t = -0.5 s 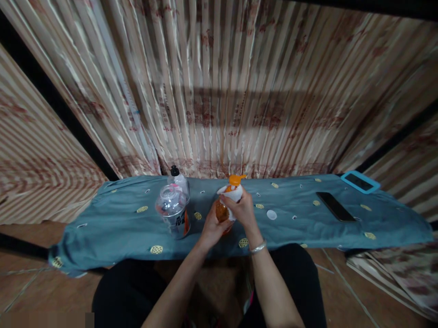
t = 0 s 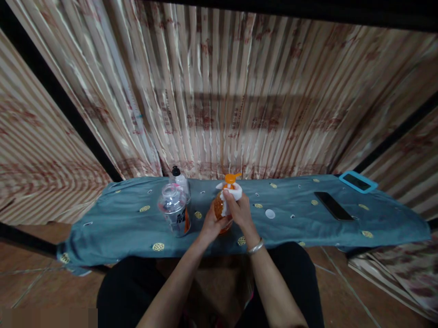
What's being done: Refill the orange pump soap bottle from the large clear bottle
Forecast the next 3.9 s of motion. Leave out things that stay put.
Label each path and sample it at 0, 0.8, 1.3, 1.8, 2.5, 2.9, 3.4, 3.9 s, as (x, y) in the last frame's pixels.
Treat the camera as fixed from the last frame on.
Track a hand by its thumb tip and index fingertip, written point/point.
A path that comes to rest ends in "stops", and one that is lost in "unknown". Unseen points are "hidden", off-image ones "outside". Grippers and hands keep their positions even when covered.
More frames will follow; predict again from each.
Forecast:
orange pump soap bottle: (224, 205) (220, 210) (207, 218) (230, 201) (254, 184) (258, 178) stops
white tissue: (231, 195) (239, 224) (235, 220) (235, 227) (235, 227) (233, 224) (228, 225) (221, 225)
left hand: (231, 215)/(223, 199) (227, 215)/(218, 203) (214, 227)/(206, 208) (237, 213)/(228, 199) (238, 213)/(228, 198) (224, 232)/(215, 214) (215, 229)/(208, 214) (208, 227)/(197, 210)
right hand: (224, 191)/(223, 188) (239, 218)/(231, 222) (216, 238)/(222, 218) (221, 227)/(232, 204) (244, 196)/(255, 189) (251, 187)/(261, 183) (252, 196)/(262, 189) (232, 216)/(235, 210)

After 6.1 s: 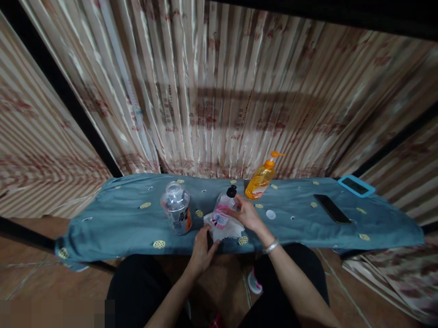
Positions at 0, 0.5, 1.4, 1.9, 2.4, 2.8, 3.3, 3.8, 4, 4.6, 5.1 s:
black bottle cap: (231, 191) (225, 192) (224, 194) (225, 194) (225, 195) (225, 194) (225, 194) (225, 193) (225, 194) (226, 193) (244, 183)
left hand: (215, 240)/(212, 228) (230, 216)/(218, 200) (228, 220)/(218, 206) stops
right hand: (222, 208)/(229, 205) (219, 202)/(225, 185) (223, 198)/(230, 190) (222, 199)/(223, 191) (222, 198)/(223, 190) (219, 197)/(221, 189) (219, 199)/(221, 188) (219, 197)/(221, 188) (217, 198)/(224, 185) (217, 196)/(226, 192) (240, 183)/(240, 181)

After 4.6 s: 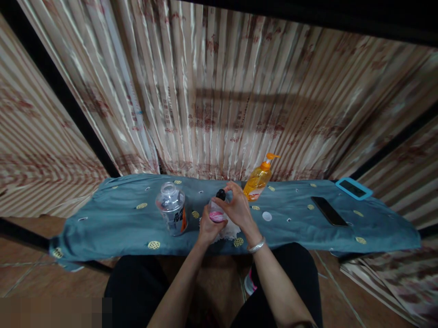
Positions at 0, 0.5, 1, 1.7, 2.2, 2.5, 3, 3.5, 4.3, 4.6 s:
black bottle cap: (221, 195) (240, 185) (248, 215) (244, 215) (243, 214) (248, 216) (251, 220) stops
large clear bottle with orange and black label: (173, 210) (173, 210) (173, 210) (173, 210) (173, 210) (173, 210) (173, 210) (173, 210) (210, 261) (245, 263)
left hand: (225, 220)/(214, 207) (225, 220)/(215, 207) (225, 221)/(214, 208) (225, 222)/(213, 203) (225, 223)/(213, 203) (220, 232)/(206, 212) (179, 237)/(158, 223) (184, 217)/(168, 209) (224, 286)/(211, 247) (218, 269)/(210, 225)
right hand: (212, 197)/(222, 193) (236, 185)/(236, 183) (245, 217)/(246, 210) (247, 224)/(251, 212) (241, 216)/(241, 210) (245, 217)/(246, 212) (247, 220)/(253, 212) (235, 262)/(242, 245) (236, 271)/(219, 268) (259, 278)/(243, 273)

